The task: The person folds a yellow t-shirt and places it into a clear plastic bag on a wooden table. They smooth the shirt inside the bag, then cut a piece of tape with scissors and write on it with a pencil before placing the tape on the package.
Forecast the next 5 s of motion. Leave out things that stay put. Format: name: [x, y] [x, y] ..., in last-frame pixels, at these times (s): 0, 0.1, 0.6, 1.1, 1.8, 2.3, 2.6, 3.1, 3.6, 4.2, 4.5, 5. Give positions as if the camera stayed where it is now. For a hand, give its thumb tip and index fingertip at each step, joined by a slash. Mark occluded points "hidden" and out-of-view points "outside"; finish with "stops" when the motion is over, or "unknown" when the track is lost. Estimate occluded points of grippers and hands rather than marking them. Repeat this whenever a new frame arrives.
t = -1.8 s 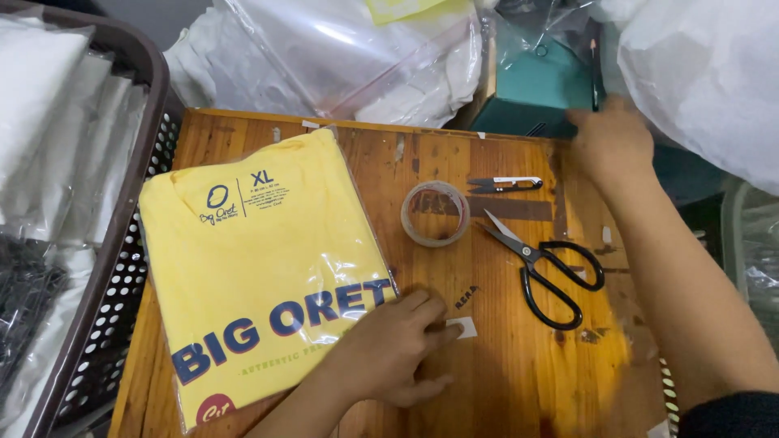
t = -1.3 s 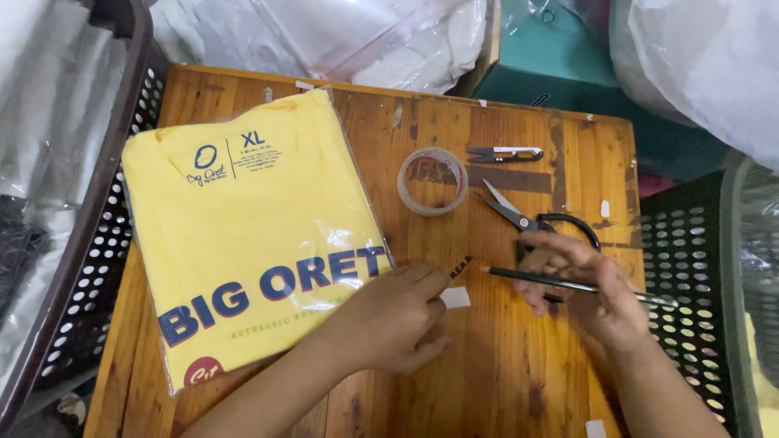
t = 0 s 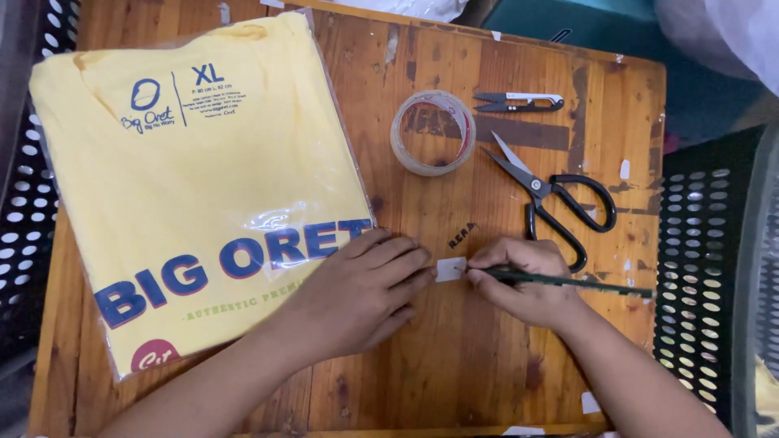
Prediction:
dark green pencil: [562, 281] [561, 283] [538, 281] [539, 281] [541, 288] stops
right hand: [470, 273]/[477, 270] [465, 273]/[476, 275] [453, 274]/[464, 275] [453, 272]/[462, 272] [451, 274]/[464, 280] [449, 272]/[461, 274] [452, 271]/[469, 280] stops

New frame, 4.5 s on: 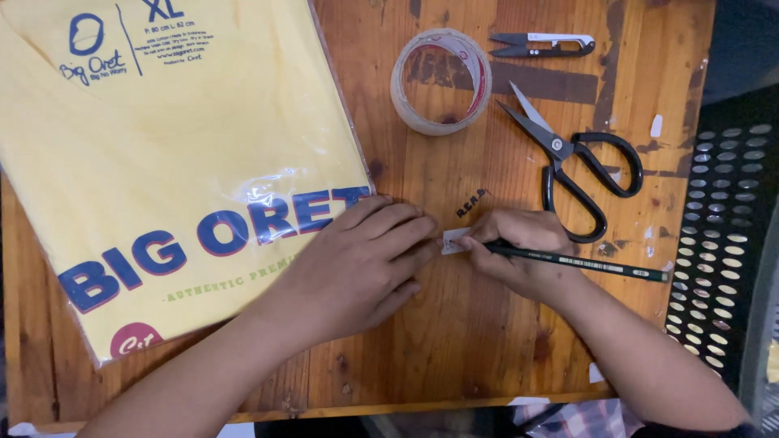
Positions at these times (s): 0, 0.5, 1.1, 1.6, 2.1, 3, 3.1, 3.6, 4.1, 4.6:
dark green pencil: [562, 259] [563, 263] [568, 260] [573, 259] [570, 264] [574, 265] [571, 266] [575, 265] stops
right hand: [463, 239]/[480, 249] [464, 243]/[481, 251] [467, 242]/[488, 249] [468, 243]/[490, 250] [467, 242]/[487, 252] [471, 237]/[496, 250] [470, 237]/[492, 247] [473, 241]/[496, 255] stops

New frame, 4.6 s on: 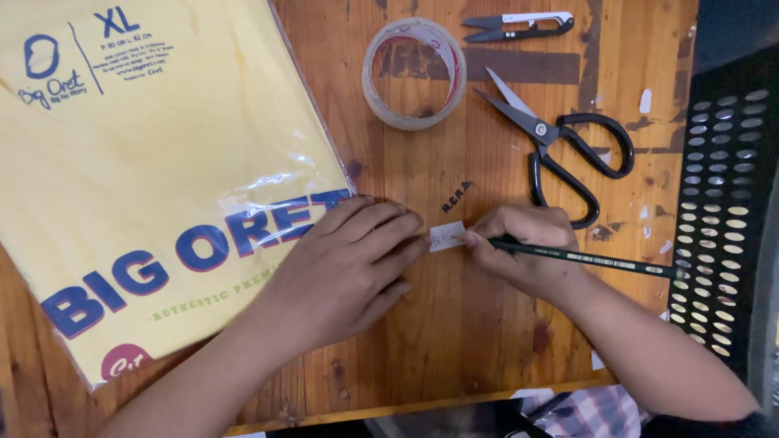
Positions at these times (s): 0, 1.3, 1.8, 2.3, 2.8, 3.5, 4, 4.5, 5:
dark green pencil: [568, 255] [572, 253] [574, 252] [575, 248] [579, 248] [519, 275] [502, 282] [515, 309] [504, 390]
small white sticker label: [447, 236] [447, 236] [447, 236] [447, 236] [447, 236] [447, 236] [444, 238] [467, 249] [364, 316]
left hand: [411, 280]/[425, 244] [412, 278]/[426, 245] [412, 277]/[425, 243] [414, 280]/[427, 241] [414, 279]/[427, 240] [419, 276]/[431, 239] [428, 288]/[432, 251] [429, 330]/[443, 331] [349, 333]/[375, 330]
right hand: [464, 235]/[485, 246] [465, 235]/[489, 246] [465, 232]/[482, 237] [468, 228]/[482, 236] [468, 230]/[486, 238] [472, 255]/[496, 253] [477, 242]/[482, 256] [505, 288]/[504, 286] [437, 352]/[476, 337]

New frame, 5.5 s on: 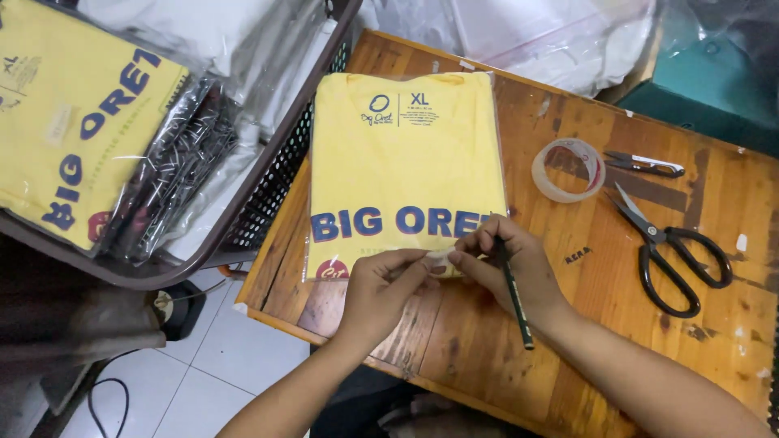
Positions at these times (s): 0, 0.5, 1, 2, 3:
yellow t-shirt in clear plastic bag: [407, 176] [407, 176] [407, 176] [412, 181] [378, 257]
dark green pencil: [512, 287] [438, 186] [440, 178] [492, 179] [470, 197]
small white sticker label: [439, 255] [413, 168] [406, 174] [411, 174] [380, 244]
left hand: [430, 261]/[437, 253] [404, 165]/[398, 164] [391, 174]/[374, 147] [330, 185]/[307, 161] [280, 298]/[277, 263]
right hand: [453, 258]/[484, 251] [422, 168]/[443, 160] [422, 178]/[444, 159] [493, 177]/[516, 168] [432, 185]/[465, 180]

